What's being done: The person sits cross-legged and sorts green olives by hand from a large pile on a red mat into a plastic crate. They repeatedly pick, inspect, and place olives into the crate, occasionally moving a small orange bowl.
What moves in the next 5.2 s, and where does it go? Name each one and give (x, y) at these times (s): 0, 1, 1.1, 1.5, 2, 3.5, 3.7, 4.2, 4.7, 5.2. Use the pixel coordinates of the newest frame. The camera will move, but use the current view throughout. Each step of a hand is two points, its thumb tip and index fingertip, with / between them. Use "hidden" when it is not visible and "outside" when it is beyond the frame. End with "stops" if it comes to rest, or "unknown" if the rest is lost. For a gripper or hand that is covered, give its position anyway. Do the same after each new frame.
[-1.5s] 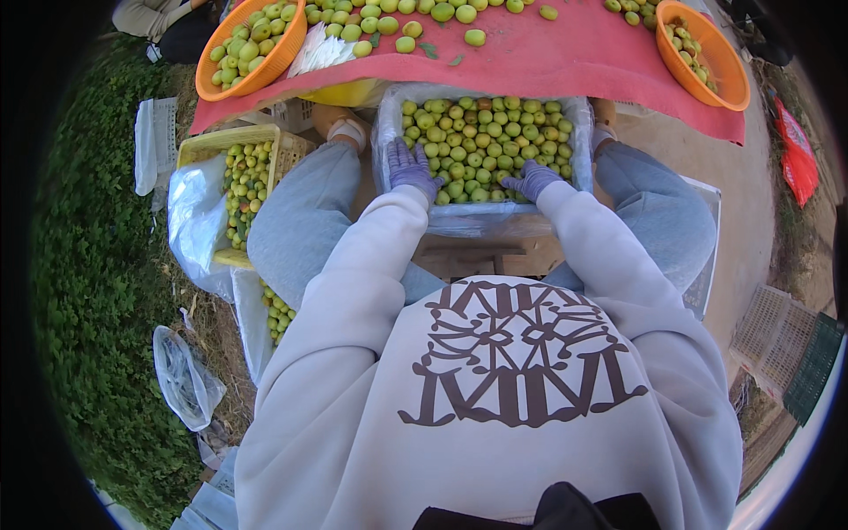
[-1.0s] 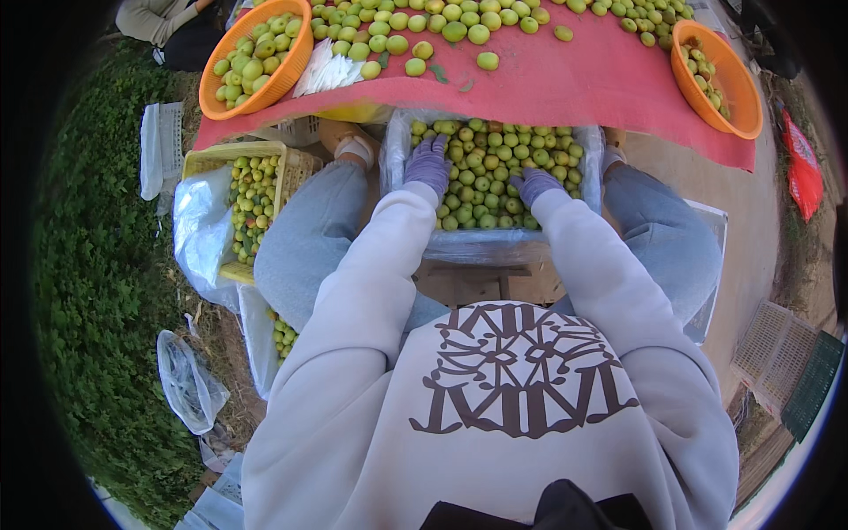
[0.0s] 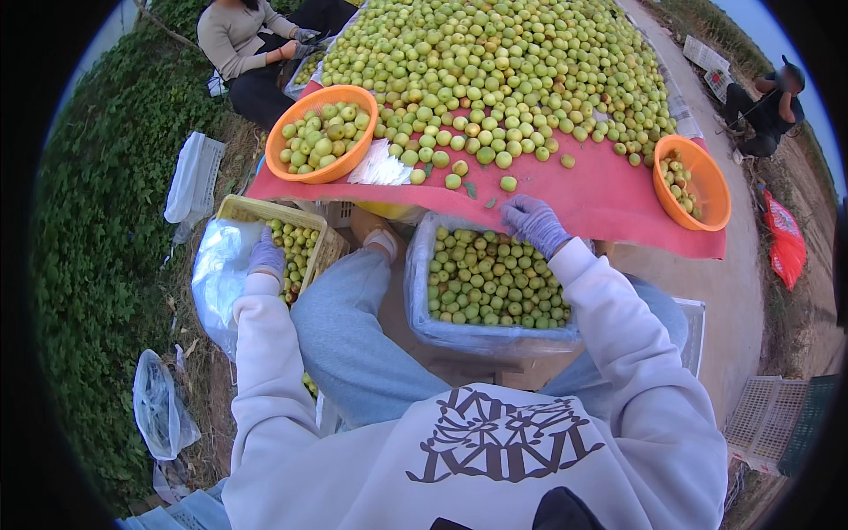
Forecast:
left hand: (278, 249)/(269, 232) (464, 170)/(452, 147) (460, 161)/(446, 143) (455, 181)/(443, 153) (459, 93)/(439, 76) (410, 145)/(411, 147) (426, 151)/(422, 147) (445, 156)/(428, 145) (397, 114)/(411, 127) (391, 122)/(376, 117)
right hand: (502, 210)/(502, 213) (376, 97)/(380, 86) (348, 103)/(353, 90) (455, 93)/(462, 72) (563, 91)/(572, 78) (494, 171)/(489, 164) (476, 154)/(474, 148) (470, 150)/(471, 146) (450, 160)/(453, 144) (396, 107)/(389, 114)

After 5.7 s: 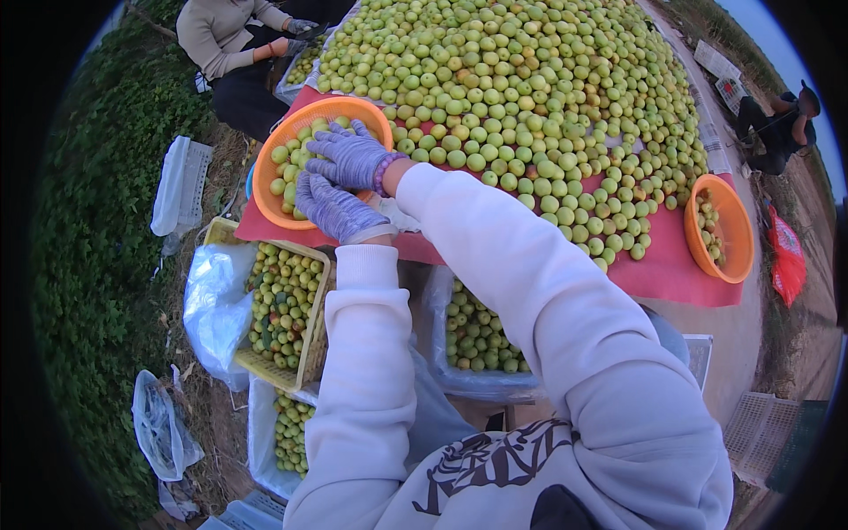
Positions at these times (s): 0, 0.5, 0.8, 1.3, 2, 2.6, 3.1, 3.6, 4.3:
red-blushed olive: hidden hidden hidden hidden hidden (499, 165) (608, 254) hidden hidden
left hand: (315, 173)/(310, 163) (438, 160)/(433, 157) (460, 159)/(465, 167) (436, 161)/(428, 157) (420, 166)/(426, 174) (390, 156)/(406, 174) (245, 296)/(259, 288) (403, 219)/(399, 202) (522, 227)/(509, 191)
right hand: (320, 155)/(319, 141) (515, 177)/(516, 161) (473, 193)/(472, 173) (517, 163)/(526, 131) (481, 134)/(472, 122) (494, 185)/(490, 149) (625, 273)/(601, 216) (706, 223)/(717, 218) (604, 227)/(622, 208)

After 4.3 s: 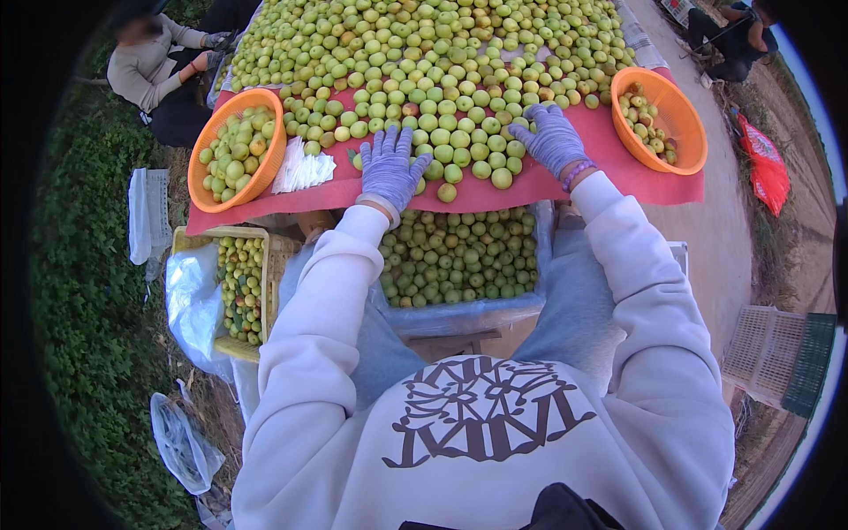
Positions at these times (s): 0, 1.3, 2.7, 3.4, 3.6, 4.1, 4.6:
left hand: (424, 157)/(405, 127) (394, 129)/(376, 108) (412, 139)/(387, 111) (429, 144)/(407, 114) (433, 146)/(411, 115) (430, 143)/(412, 112) (469, 129)/(470, 126)
right hand: (510, 138)/(530, 116) (449, 112)/(454, 101) (442, 127)/(436, 99) (537, 102)/(545, 96) (522, 106)/(531, 104) (580, 87)/(591, 87) (478, 145)/(489, 124)

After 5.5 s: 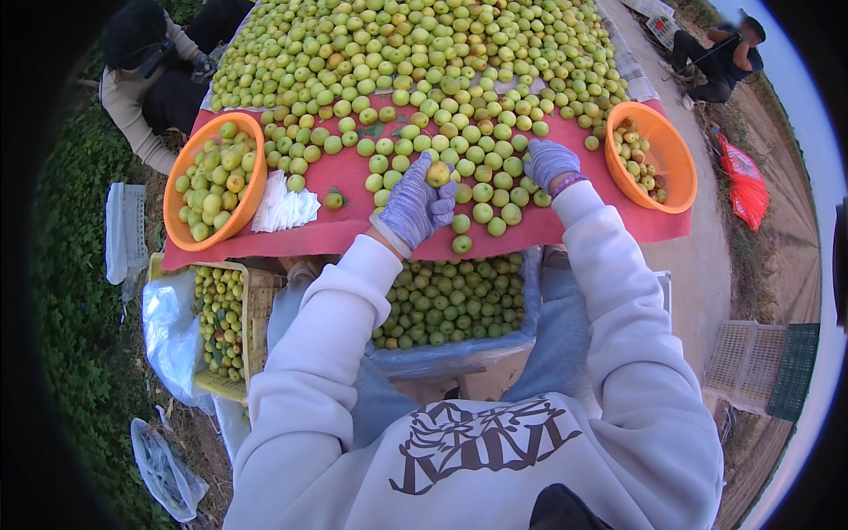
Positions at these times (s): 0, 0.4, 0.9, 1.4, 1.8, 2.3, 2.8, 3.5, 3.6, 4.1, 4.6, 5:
yellowish olive: (437, 174) (437, 165) (391, 171) hidden hidden hidden hidden hidden hidden hidden hidden hidden
green olive: hidden hidden (405, 185) (412, 233) hidden hidden hidden hidden hidden hidden hidden hidden
red-blushed olive: hidden hidden hidden (437, 260) (449, 302) (170, 324) hidden hidden hidden hidden hidden hidden
left hand: (427, 153)/(449, 167) (428, 152)/(443, 160) (376, 156)/(406, 152) (247, 151)/(227, 149) (227, 182)/(195, 175) (250, 173)/(217, 175) (376, 186)/(350, 154) (438, 208)/(419, 165) (416, 179)/(394, 144) (439, 193)/(427, 155) (448, 203)/(446, 167) (398, 175)/(384, 144)
right hand: (529, 160)/(534, 155) (488, 153)/(497, 142) (394, 207)/(397, 170) (418, 227)/(403, 250) (433, 277)/(425, 291) (197, 276)/(190, 255) (502, 162)/(532, 141) (522, 110)/(527, 97) (513, 117)/(515, 101) (481, 110)/(496, 107) (463, 104)/(468, 95) (451, 107)/(449, 98)

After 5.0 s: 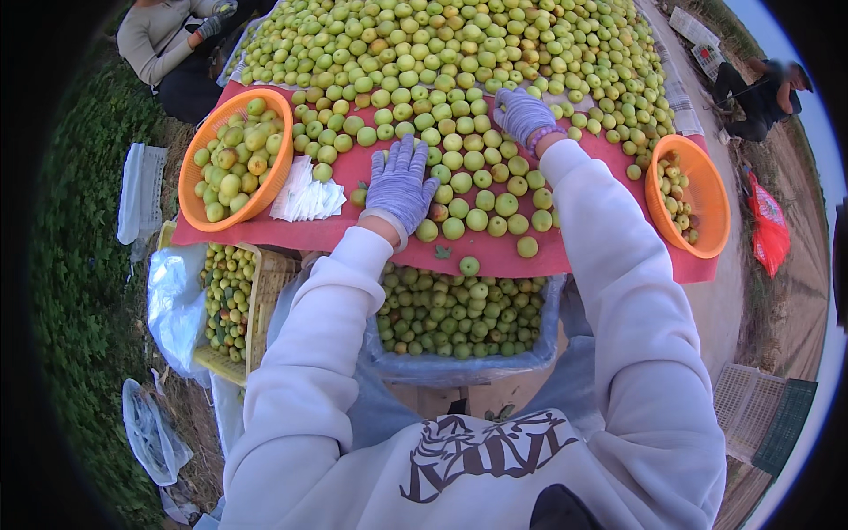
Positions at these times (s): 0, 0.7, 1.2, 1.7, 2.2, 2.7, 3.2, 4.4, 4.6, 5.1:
handful of yellow-green olives: hidden (519, 149) (526, 196) (519, 226) (473, 221) hidden hidden hidden hidden hidden
red-blushed olive: hidden hidden hidden hidden hidden hidden hidden (571, 177) (506, 205) hidden
left hand: (431, 178)/(421, 142) (439, 154)/(440, 152) (502, 202)/(497, 155) (522, 245)/(530, 180) (486, 235)/(483, 202) (235, 149)/(212, 142) (409, 167)/(394, 127) (468, 194)/(458, 157) (505, 212)/(497, 190) (238, 254)/(226, 247)
right hand: (495, 113)/(494, 102) (512, 122)/(491, 128) (543, 180)/(512, 159) (532, 179)/(497, 173) (509, 179)/(445, 193) (558, 173)/(587, 158) (530, 139)/(529, 120) (548, 183)/(564, 163) (501, 219)/(512, 188) (543, 175)/(548, 170)

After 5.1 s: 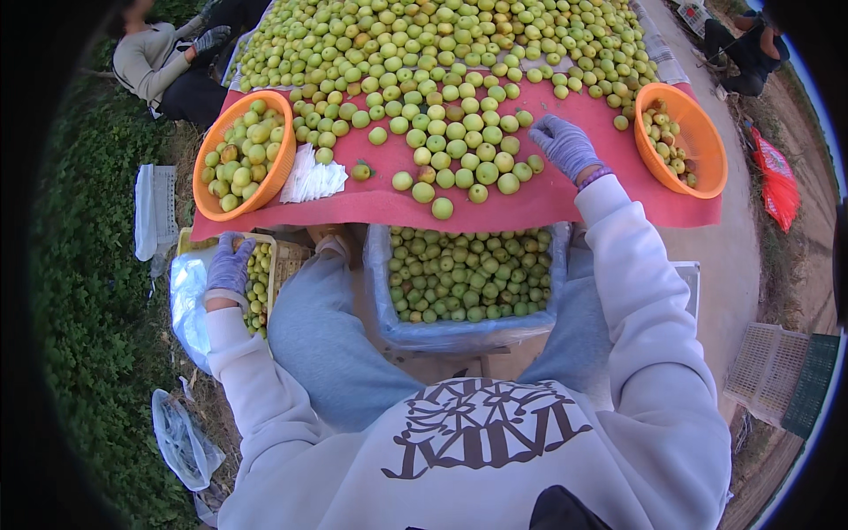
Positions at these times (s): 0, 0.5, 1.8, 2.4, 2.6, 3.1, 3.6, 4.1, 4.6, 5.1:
handful of green olives: hidden hidden hidden (528, 150) (486, 156) hidden hidden hidden hidden hidden
left hand: (253, 241)/(241, 238) (329, 187)/(320, 165) (467, 144)/(471, 127) (496, 144)/(488, 129) (462, 134)/(483, 133) (250, 130)/(233, 130) (312, 136)/(301, 119) (438, 149)/(433, 135) (460, 190)/(462, 170) (454, 195)/(452, 179)
right hand: (530, 134)/(535, 130) (497, 141)/(510, 133) (491, 210)/(485, 185) (522, 124)/(514, 133) (483, 137)/(487, 117) (527, 122)/(543, 101) (465, 148)/(481, 115) (461, 172)/(460, 142) (484, 197)/(480, 180) (476, 188)/(466, 172)

